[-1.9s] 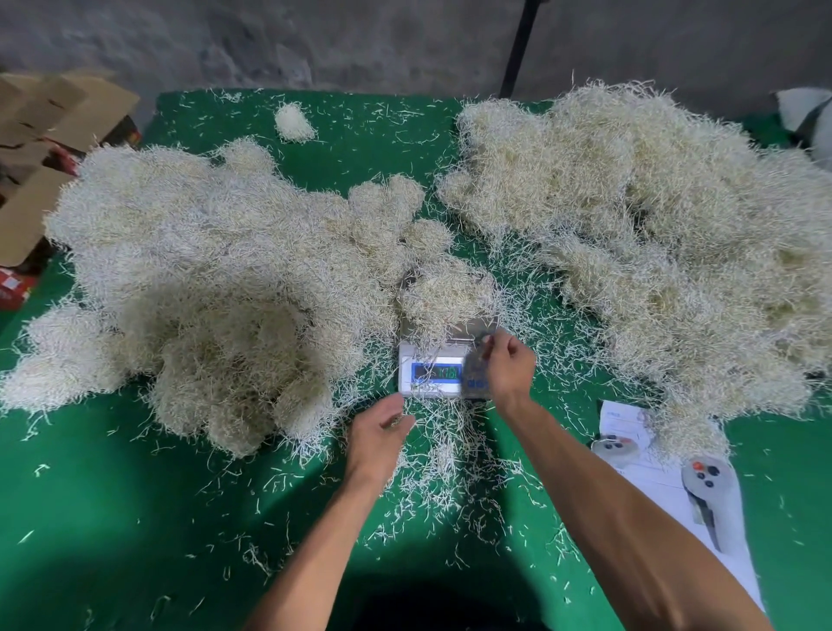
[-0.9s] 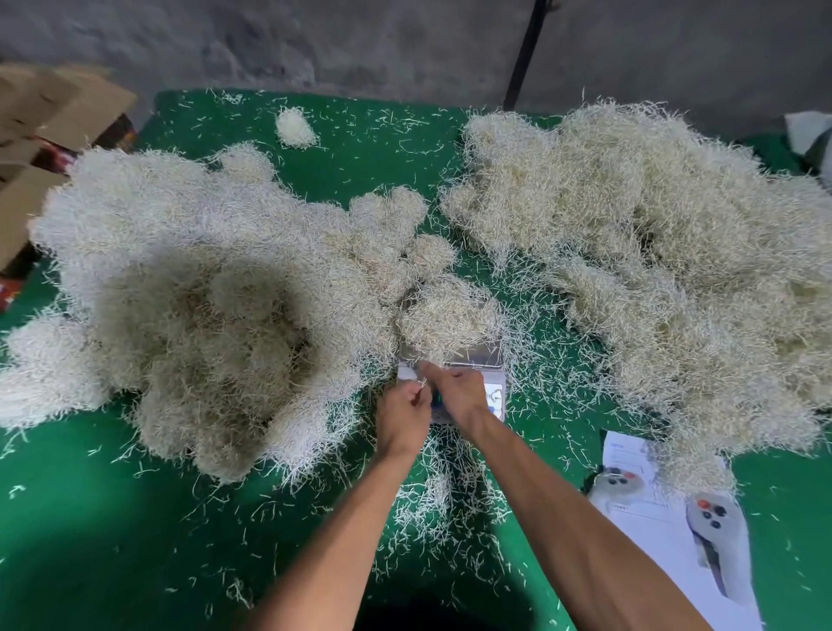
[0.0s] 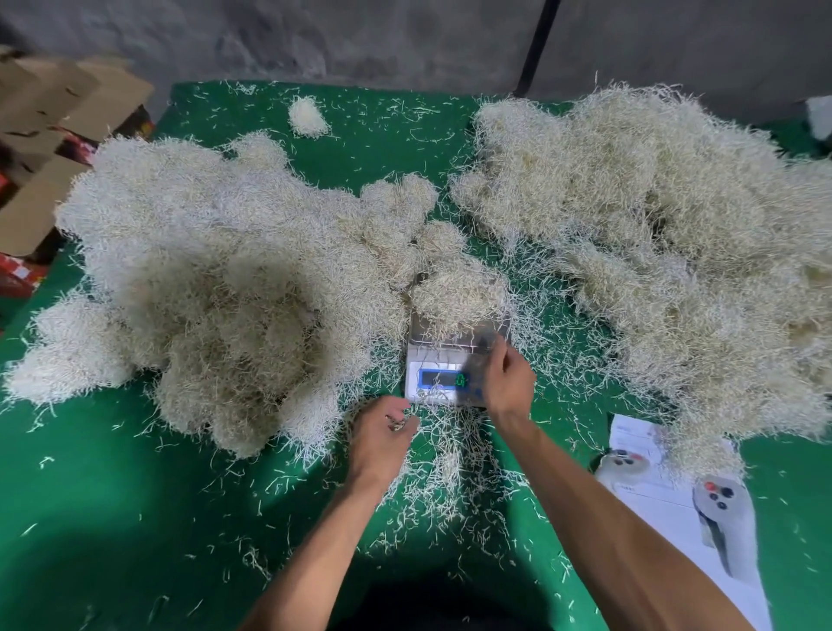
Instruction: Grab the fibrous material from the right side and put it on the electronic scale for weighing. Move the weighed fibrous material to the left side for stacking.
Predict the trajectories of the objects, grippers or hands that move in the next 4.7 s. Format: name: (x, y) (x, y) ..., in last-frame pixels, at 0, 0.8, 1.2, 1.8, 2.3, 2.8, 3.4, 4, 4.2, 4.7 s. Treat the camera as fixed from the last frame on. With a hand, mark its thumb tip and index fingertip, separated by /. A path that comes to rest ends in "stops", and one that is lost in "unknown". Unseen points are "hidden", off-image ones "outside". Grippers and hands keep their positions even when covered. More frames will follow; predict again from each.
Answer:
left hand: (417, 419)/(411, 401) (468, 331)/(443, 352) (458, 334)/(439, 352) (439, 396)/(429, 406) (454, 340)/(438, 359) (440, 323)/(427, 333) (469, 392)/(449, 417) (367, 429)/(371, 456) (338, 429)/(339, 413) (420, 367)/(400, 338)
right hand: (498, 338)/(479, 350) (492, 342)/(480, 353) (483, 339)/(475, 359) (432, 318)/(445, 340) (442, 367)/(441, 378) (468, 428)/(470, 448) (491, 456)/(487, 469) (490, 446)/(482, 451) (480, 451)/(470, 451) (492, 362)/(501, 344)

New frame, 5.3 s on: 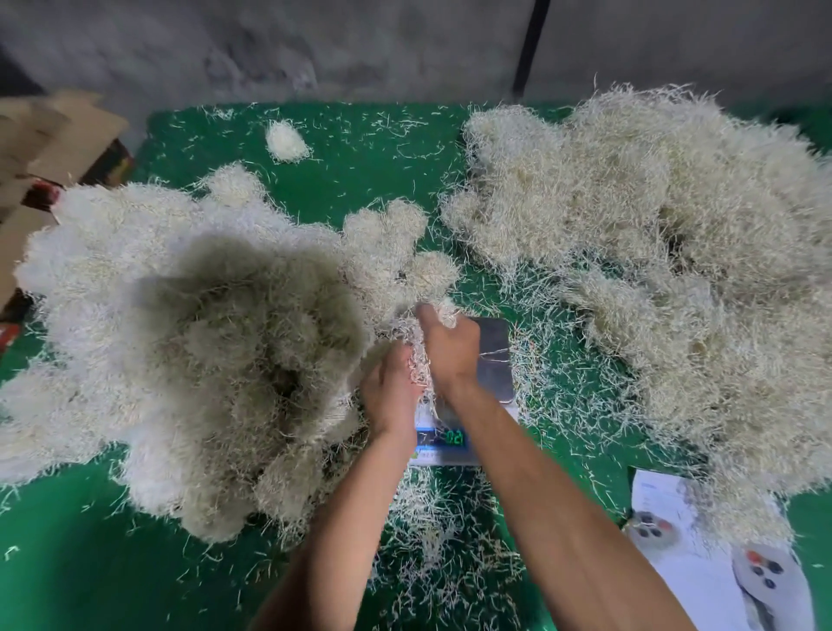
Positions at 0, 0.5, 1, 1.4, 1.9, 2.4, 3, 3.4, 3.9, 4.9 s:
bunch of pale shredded fibers: (420, 346) (382, 376) (354, 416) (337, 431) (335, 422) (336, 366) (333, 372) hidden hidden hidden
left hand: (402, 346)/(411, 344) (380, 364)/(409, 350) (334, 377)/(389, 363) (326, 388)/(385, 391) (337, 353)/(406, 378) (325, 346)/(364, 345) (377, 374)/(406, 388) (515, 355)/(525, 368) (605, 311)/(602, 323) (626, 212)/(578, 222)
right hand: (421, 300)/(435, 316) (384, 369)/(383, 325) (329, 417)/(319, 353) (324, 449)/(314, 385) (354, 364)/(333, 432) (356, 388)/(347, 333) (388, 379)/(414, 410) (525, 361)/(524, 373) (607, 343)/(601, 307) (661, 335)/(660, 317)

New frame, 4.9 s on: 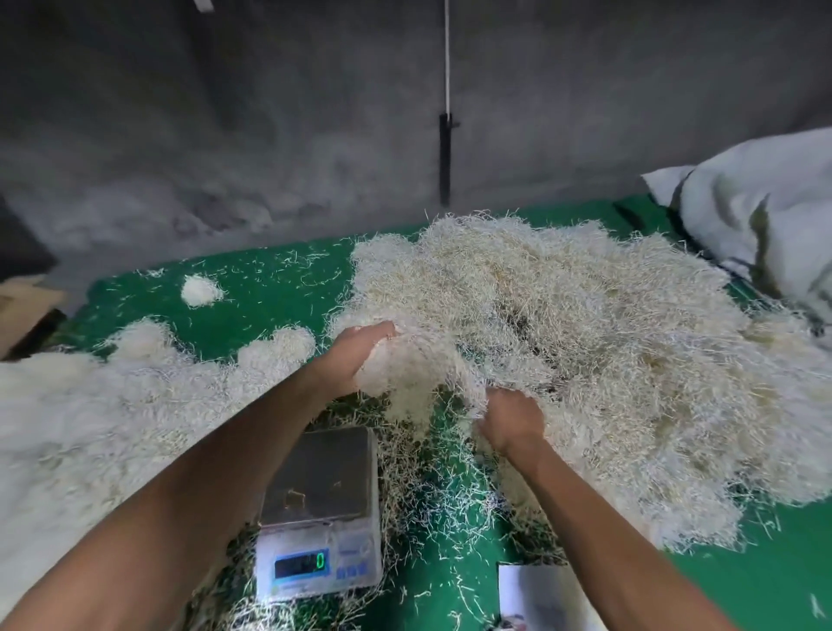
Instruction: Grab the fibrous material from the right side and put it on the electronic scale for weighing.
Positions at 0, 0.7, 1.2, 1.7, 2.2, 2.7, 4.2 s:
bunch of pale shredded fibers: (410, 364) (397, 360) (408, 354) (383, 365) (391, 373) (328, 400) (267, 442)
left hand: (399, 329)/(384, 337) (395, 326)/(356, 312) (405, 357)/(407, 311) (368, 367)/(375, 355) (389, 331)/(378, 337) (355, 372)/(332, 384) (240, 438)/(228, 421)
right hand: (491, 421)/(491, 403) (493, 365)/(484, 369) (466, 346)/(454, 333) (535, 364)/(515, 353) (447, 407)/(442, 390) (510, 365)/(513, 370) (295, 426)/(313, 401)

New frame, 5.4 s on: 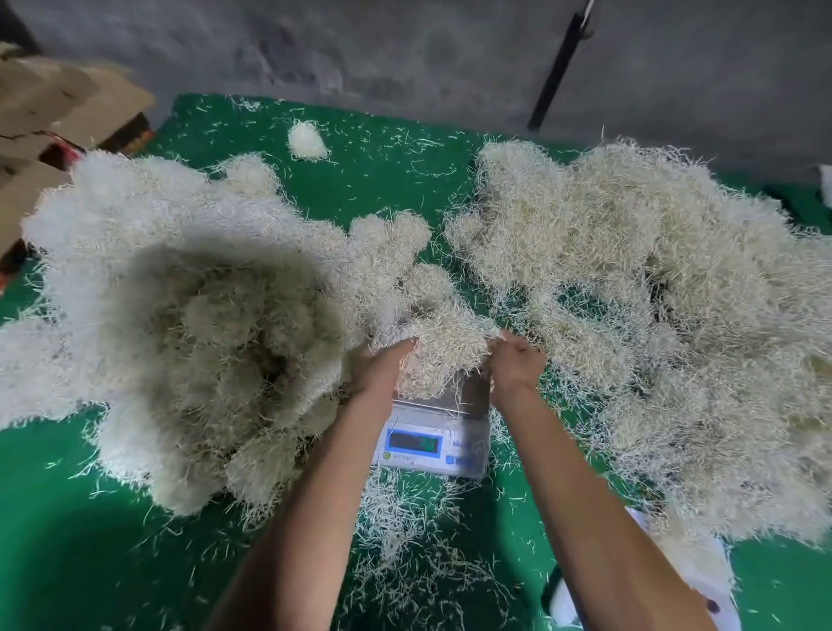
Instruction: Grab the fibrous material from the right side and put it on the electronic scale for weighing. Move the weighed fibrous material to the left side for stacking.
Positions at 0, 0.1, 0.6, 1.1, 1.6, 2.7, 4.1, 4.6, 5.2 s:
bunch of pale shredded fibers: (442, 349) (445, 354) (440, 368) (440, 368) (440, 368) (429, 360) (407, 338) (407, 330) (422, 340)
left hand: (414, 338)/(367, 348) (410, 343)/(367, 355) (379, 419)/(374, 425) (391, 560)/(376, 508) (388, 564)/(372, 513) (397, 369)/(397, 355) (391, 326)/(388, 323) (404, 354)/(375, 350) (347, 379)/(338, 381)
right hand: (495, 349)/(499, 335) (492, 355)/(496, 345) (504, 449)/(507, 437) (442, 580)/(462, 537) (440, 578)/(461, 536) (403, 381)/(403, 343) (444, 350)/(428, 315) (428, 340)/(437, 316) (465, 347)/(473, 316)

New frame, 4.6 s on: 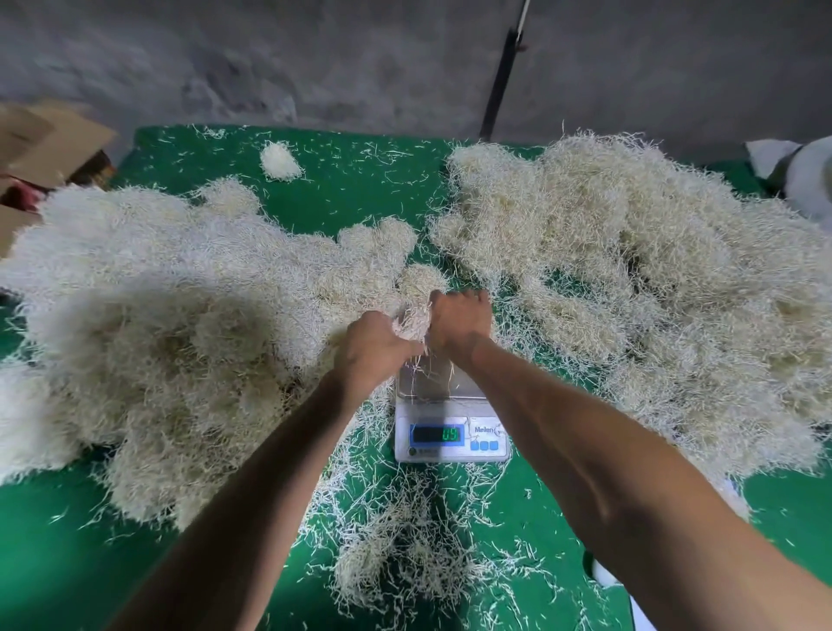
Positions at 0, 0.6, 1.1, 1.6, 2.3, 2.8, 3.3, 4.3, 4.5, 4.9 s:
bunch of pale shredded fibers: (416, 325) (432, 333) (429, 320) (395, 337) (396, 329) (446, 339) (427, 329) (447, 341) stops
small tuft of pale fibers: hidden hidden hidden hidden hidden (307, 310) (308, 347) (587, 308) (631, 273) hidden
left hand: (423, 343)/(394, 344) (371, 376)/(363, 378) (422, 335)/(411, 337) (357, 335)/(341, 312) (227, 331)/(219, 315) (278, 293)/(280, 283) (311, 312)/(319, 322) (474, 354)/(476, 351) (503, 396)/(501, 381) (450, 419)/(463, 430)
right hand: (437, 332)/(442, 309) (474, 334)/(477, 304) (455, 333)/(463, 302) (438, 350)/(460, 292) (466, 343)/(482, 308) (388, 361)/(392, 369) (438, 286)/(446, 281) (600, 293)/(604, 296) (619, 306)/(649, 293) (547, 389)/(544, 398)

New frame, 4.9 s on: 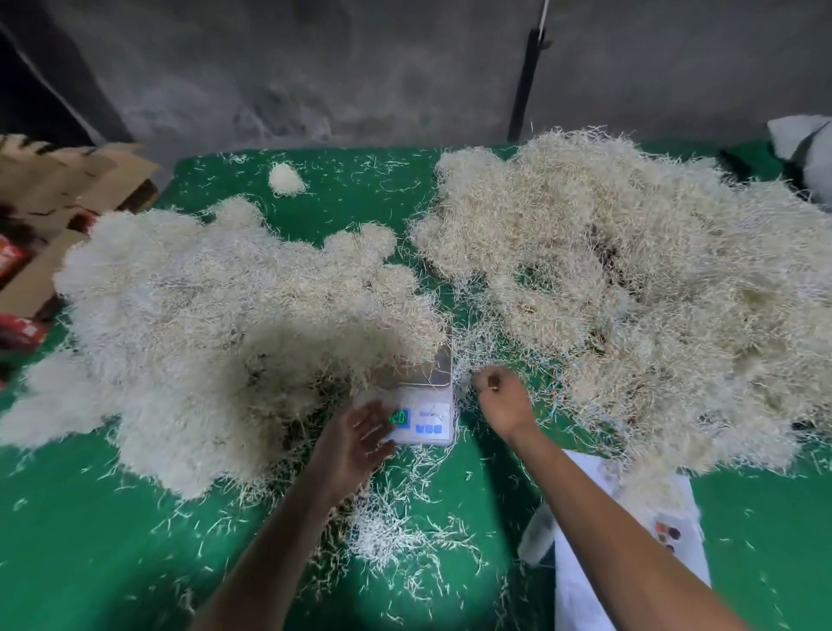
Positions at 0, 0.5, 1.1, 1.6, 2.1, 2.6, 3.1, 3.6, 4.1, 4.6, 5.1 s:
bunch of pale shredded fibers: (406, 334) (406, 334) (374, 318) (381, 303) (377, 307) (389, 303) (394, 324) (389, 319) (367, 336) (383, 336) (401, 337)
small tuft of pale fibers: hidden hidden hidden hidden (190, 322) (321, 304) (193, 303) (311, 287) (395, 259) (486, 249) hidden
left hand: (366, 397)/(386, 409) (326, 376)/(320, 388) (302, 292)/(294, 294) (222, 299)/(209, 307) (177, 310)/(203, 300) (331, 285)/(321, 296) (186, 277)/(202, 283) (321, 288)/(312, 287) (384, 251)/(383, 257) (371, 308)/(346, 302) (358, 335)/(355, 320)
right hand: (478, 376)/(472, 384) (427, 368)/(423, 362) (369, 324)/(374, 306) (391, 300)/(401, 301) (383, 297)/(397, 302) (387, 292)/(395, 282) (393, 303)/(402, 297) (403, 294)/(403, 287) (391, 274)/(397, 272) (456, 291)/(476, 272) (445, 329)/(453, 311)

